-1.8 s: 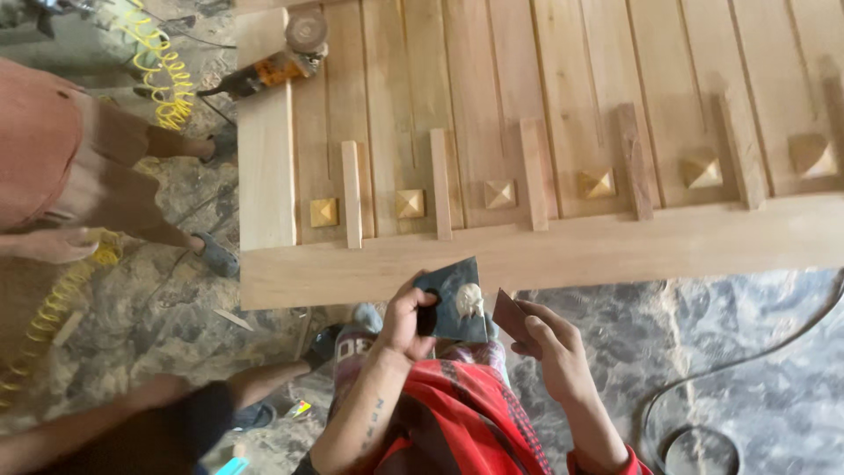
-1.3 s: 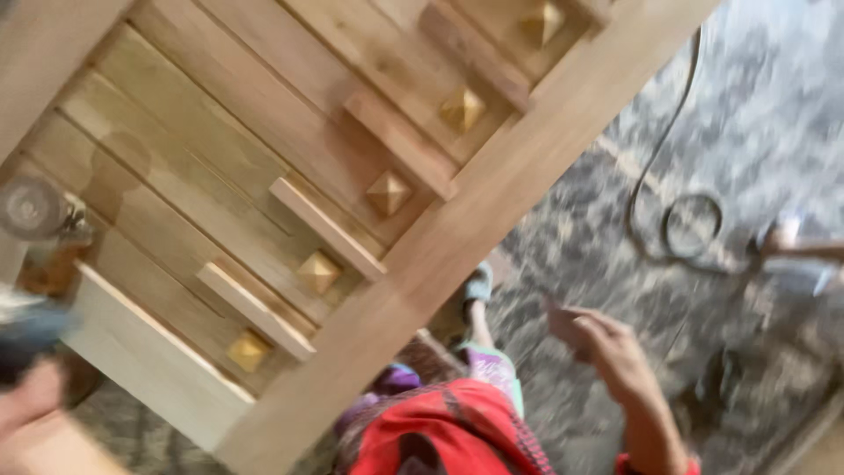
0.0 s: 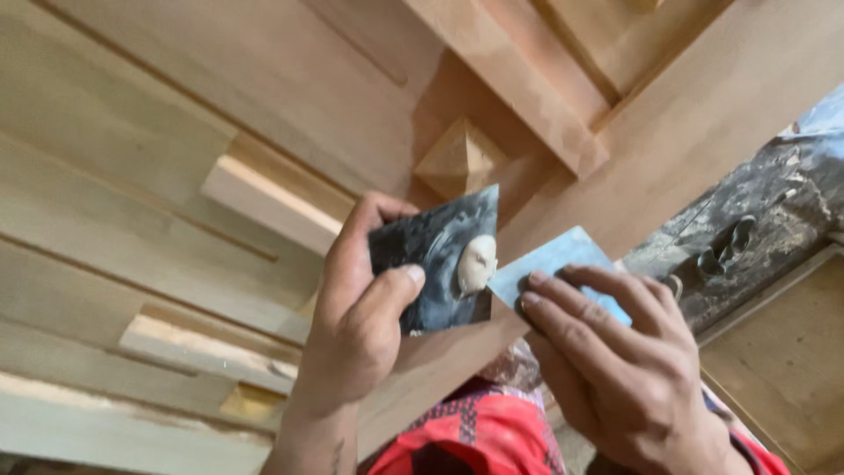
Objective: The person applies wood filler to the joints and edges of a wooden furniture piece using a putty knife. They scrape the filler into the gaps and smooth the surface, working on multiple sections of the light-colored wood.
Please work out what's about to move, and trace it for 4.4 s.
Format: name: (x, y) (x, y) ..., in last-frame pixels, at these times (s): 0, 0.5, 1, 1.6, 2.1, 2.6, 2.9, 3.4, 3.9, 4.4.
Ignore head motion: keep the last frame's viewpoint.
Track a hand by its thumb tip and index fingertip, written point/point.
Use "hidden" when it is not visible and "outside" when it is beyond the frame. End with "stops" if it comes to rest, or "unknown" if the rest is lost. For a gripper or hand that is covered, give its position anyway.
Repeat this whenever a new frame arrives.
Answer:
metal scraper plate with blob of wood filler: (438, 260) (382, 209) (348, 251) (364, 284) (354, 289) (354, 304) (322, 316) (333, 321) (397, 318) (506, 319)
flat metal putty scraper: (559, 274) (501, 254) (501, 153) (481, 164) (498, 163) (520, 188) (501, 169) (515, 218) (466, 342) (685, 305)
left hand: (412, 271)/(422, 230) (357, 243)/(351, 186) (309, 280)/(302, 228) (328, 304)/(327, 262) (315, 304)/(320, 261) (317, 322)/(320, 281) (286, 335)/(281, 286) (299, 340)/(296, 297) (368, 340)/(362, 299) (485, 341)/(452, 304)
right hand: (537, 336)/(534, 298) (537, 298)/(522, 253) (521, 190)/(511, 152) (481, 209)/(466, 160) (517, 215)/(506, 164) (520, 200)/(521, 166) (495, 175)/(498, 147) (518, 230)/(497, 195) (490, 382)/(471, 345) (724, 313)/(680, 284)

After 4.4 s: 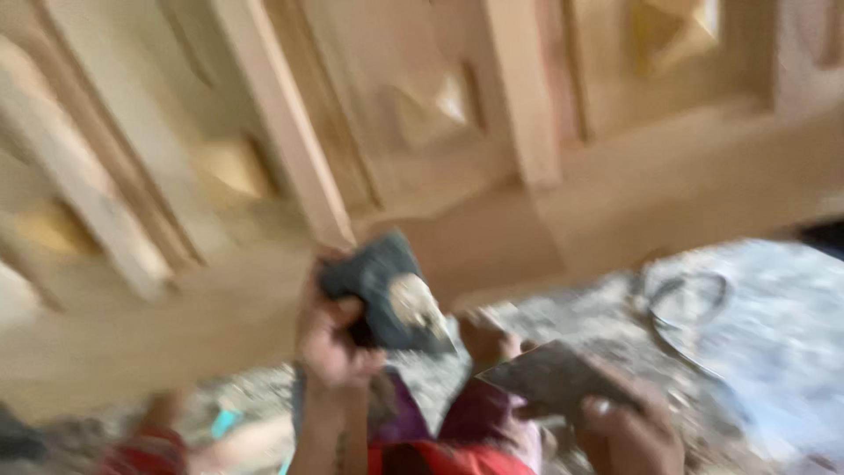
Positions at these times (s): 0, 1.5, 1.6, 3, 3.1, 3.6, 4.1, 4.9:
metal scraper plate with blob of wood filler: (386, 294) (351, 208) (347, 188) (314, 206) (309, 215) (298, 223) (303, 218) (346, 197)
flat metal putty scraper: (554, 380) (503, 75) (485, 74) (415, 13) (419, 6) (412, 44) (412, 42) outside
left hand: (352, 301)/(345, 250) (328, 242)/(323, 205) (328, 232)/(324, 193) (352, 248)/(316, 250) (345, 253)/(311, 253) (326, 253)/(294, 251) (336, 250)/(304, 246) (376, 238)/(339, 217)
right hand: (584, 402)/(558, 358) (499, 99)/(489, 34) (506, 102)/(483, 30) (472, 30)/(425, 69) (482, 3)/(428, 63) (500, 27)/(415, 99) (479, 7)/(414, 82) outside

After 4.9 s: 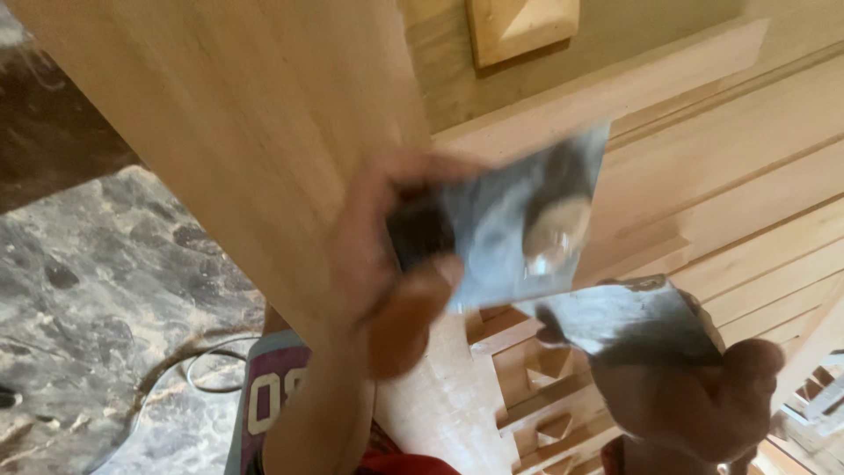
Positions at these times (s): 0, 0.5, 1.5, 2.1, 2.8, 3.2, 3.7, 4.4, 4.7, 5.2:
metal scraper plate with blob of wood filler: (501, 222) (438, 305) (377, 261) (402, 264) (429, 254) (419, 261) (406, 259) (418, 240) (387, 249) (320, 113)
flat metal putty scraper: (626, 323) (545, 288) (616, 291) (629, 255) (612, 283) (618, 268) (601, 285) (599, 277) (576, 294) (579, 188)
left hand: (443, 265)/(444, 183) (390, 334)/(394, 263) (365, 303)/(330, 260) (388, 268)/(347, 248) (411, 256)/(383, 238) (401, 273)/(362, 245) (393, 280)/(367, 263) (406, 276)/(382, 245) (364, 297)/(329, 258) (289, 199)/(229, 142)
right hand: (649, 336)/(628, 297) (540, 399)/(538, 354) (598, 345)/(576, 300) (581, 308)/(567, 280) (563, 312)/(550, 293) (573, 309)/(550, 280) (553, 310)/(541, 284) (547, 304)/(538, 278) (579, 347)/(541, 305) (518, 238)/(512, 180)

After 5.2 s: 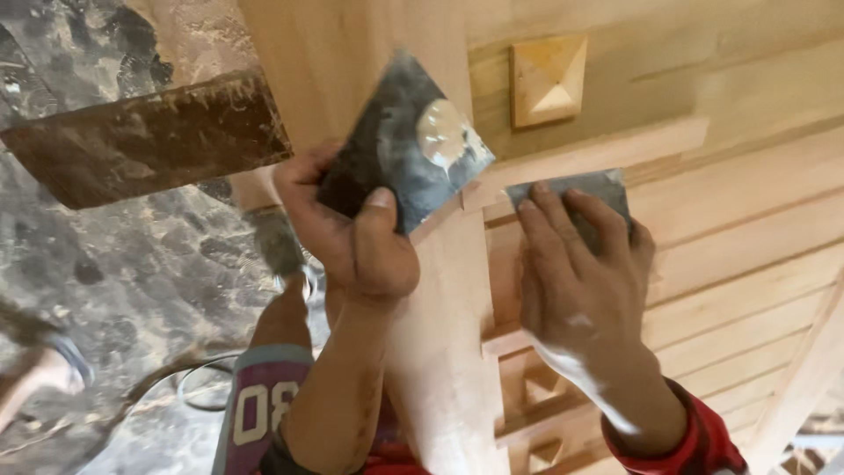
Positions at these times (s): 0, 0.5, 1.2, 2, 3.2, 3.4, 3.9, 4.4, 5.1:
metal scraper plate with blob of wood filler: (406, 145) (412, 156) (412, 165) (419, 163) (415, 172) (410, 172) stops
flat metal putty scraper: (572, 211) (536, 220) (561, 200) (560, 200) (663, 164) (655, 187) (676, 184) (653, 191) (732, 172)
right hand: (528, 244)/(528, 201) (489, 256)/(483, 211) (533, 246)/(524, 199) (512, 235)/(520, 182) (604, 201)/(608, 167) (601, 221)/(612, 180) (622, 218)/(634, 168) (600, 229)/(622, 171) (666, 195)/(689, 149)

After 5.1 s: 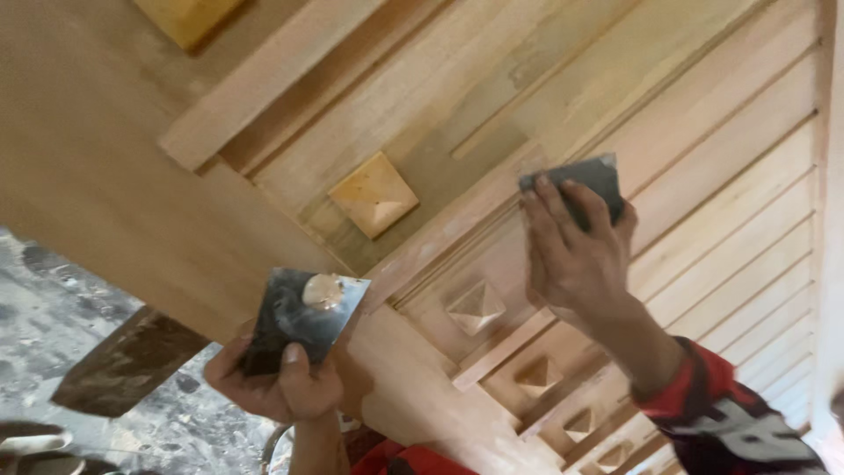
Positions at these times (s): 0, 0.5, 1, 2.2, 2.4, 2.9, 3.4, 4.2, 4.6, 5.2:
metal scraper plate with blob of wood filler: (306, 317) (305, 318) (306, 310) (262, 389) (230, 403) outside outside (204, 250) (203, 247) (179, 239)
flat metal putty scraper: (575, 191) (526, 217) (445, 273) (319, 401) (305, 404) (83, 361) (116, 360) (402, 172) (392, 157) (427, 190)
left hand: (284, 345)/(248, 336) (291, 347)/(247, 329) (284, 348)/(245, 327) (241, 413)/(211, 384) (195, 423)/(171, 387) outside outside (186, 274)/(145, 252) (188, 274)/(142, 256) (172, 262)/(128, 241)
right hand: (533, 227)/(528, 189) (509, 259)/(496, 214) (418, 322)/(401, 287) (350, 447)/(324, 401) (321, 457)/(287, 417) (102, 433)/(47, 389) (138, 421)/(86, 389) (387, 219)/(360, 186) (381, 210)/(356, 172) (421, 260)/(382, 230)

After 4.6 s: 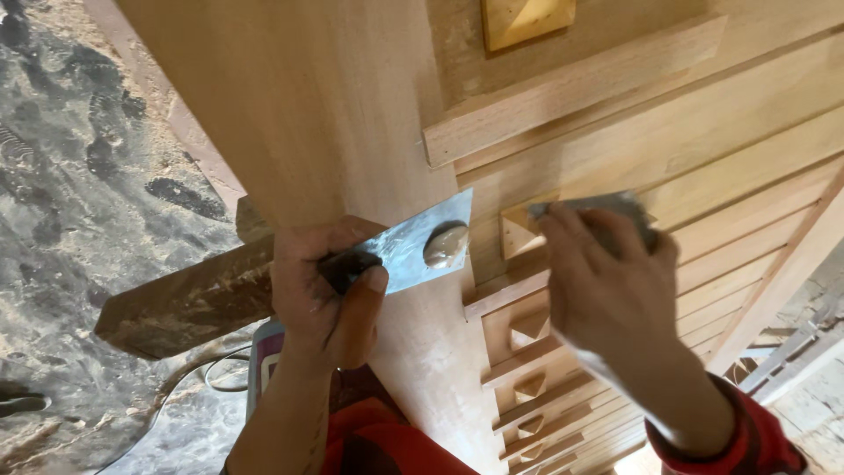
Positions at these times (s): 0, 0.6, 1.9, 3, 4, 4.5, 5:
metal scraper plate with blob of wood filler: (406, 248) (411, 243) (403, 256) (408, 236) (406, 241) (402, 163) (390, 172)
flat metal putty scraper: (596, 219) (588, 246) (573, 263) (551, 246) (576, 257) (572, 247) (573, 254)
left hand: (371, 266)/(346, 241) (380, 257)/(361, 230) (373, 259)/(355, 251) (379, 248)/(362, 230) (378, 261)/(373, 229) (365, 183)/(324, 142) (363, 171)/(301, 125)
right hand: (556, 256)/(550, 216) (545, 297)/(529, 264) (526, 289)/(517, 266) (567, 266)/(559, 237) (594, 299)/(583, 252) (565, 271)/(579, 236) (537, 262)/(560, 228)

